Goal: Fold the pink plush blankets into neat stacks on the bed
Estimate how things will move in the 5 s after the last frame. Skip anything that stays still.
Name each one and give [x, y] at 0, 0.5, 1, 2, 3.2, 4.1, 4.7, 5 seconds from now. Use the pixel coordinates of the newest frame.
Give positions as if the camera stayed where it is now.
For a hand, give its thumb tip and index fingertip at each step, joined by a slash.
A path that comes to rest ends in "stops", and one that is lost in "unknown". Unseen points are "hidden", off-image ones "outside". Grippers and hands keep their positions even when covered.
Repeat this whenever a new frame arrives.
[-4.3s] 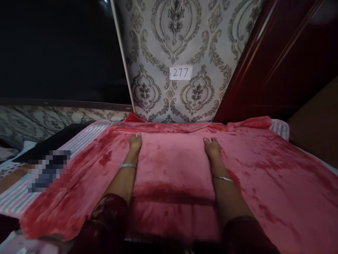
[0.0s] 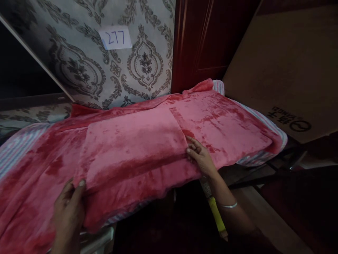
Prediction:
folded pink plush blanket: [135, 145] [142, 142] [143, 142] [143, 141] [142, 145] stops
left hand: [84, 179]/[87, 178] [82, 180]/[88, 177] [78, 183]/[87, 181] [86, 194]/[84, 187] [121, 157]/[112, 144] [122, 127]/[115, 123] stops
right hand: [185, 150]/[184, 137] [188, 149]/[188, 138] [188, 150]/[189, 139] [187, 157]/[181, 146] [151, 149]/[147, 136] [147, 121]/[149, 116] stops

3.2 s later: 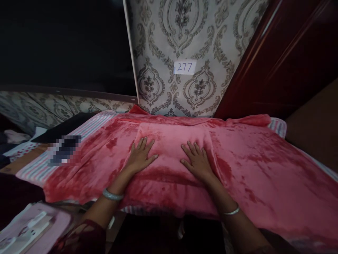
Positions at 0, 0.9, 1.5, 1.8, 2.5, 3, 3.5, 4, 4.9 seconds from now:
left hand: [156, 155]/[153, 141] [164, 131]/[159, 125] [164, 131]/[159, 125] [164, 130]/[159, 124] [179, 176]/[182, 160] [180, 175]/[183, 160] [164, 181]/[166, 162] [162, 184]/[167, 165] [153, 184]/[151, 163]
right hand: [183, 160]/[183, 147] [186, 133]/[188, 130] [186, 133]/[188, 130] [186, 133]/[188, 129] [171, 141]/[168, 133] [171, 142]/[169, 134] [153, 144]/[151, 135] [158, 133]/[157, 127] [142, 140]/[141, 135]

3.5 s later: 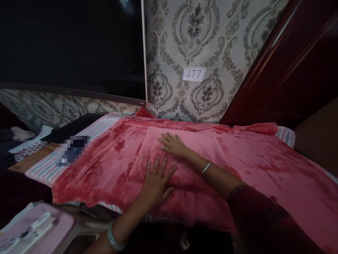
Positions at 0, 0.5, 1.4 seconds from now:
left hand: [173, 186]/[175, 167] [170, 189]/[175, 169] [161, 189]/[160, 167]
right hand: [161, 147]/[158, 138] [165, 136]/[163, 131] [149, 143]/[147, 137]

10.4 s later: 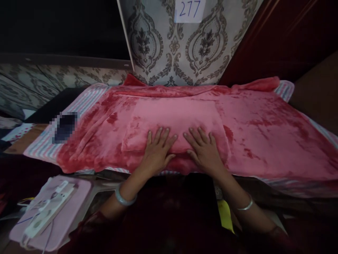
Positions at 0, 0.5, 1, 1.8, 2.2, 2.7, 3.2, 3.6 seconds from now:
left hand: [173, 152]/[176, 135] [171, 152]/[174, 137] [183, 160]/[189, 147] [184, 160]/[188, 147] [174, 160]/[173, 144] [174, 161]/[173, 146] [167, 159]/[167, 146] [156, 155]/[156, 143]
right hand: [188, 147]/[185, 132] [188, 149]/[183, 136] [176, 136]/[166, 126] [185, 108]/[184, 101] [154, 135]/[143, 128] [158, 109]/[156, 102] [155, 108]/[152, 100] [139, 131]/[131, 124]

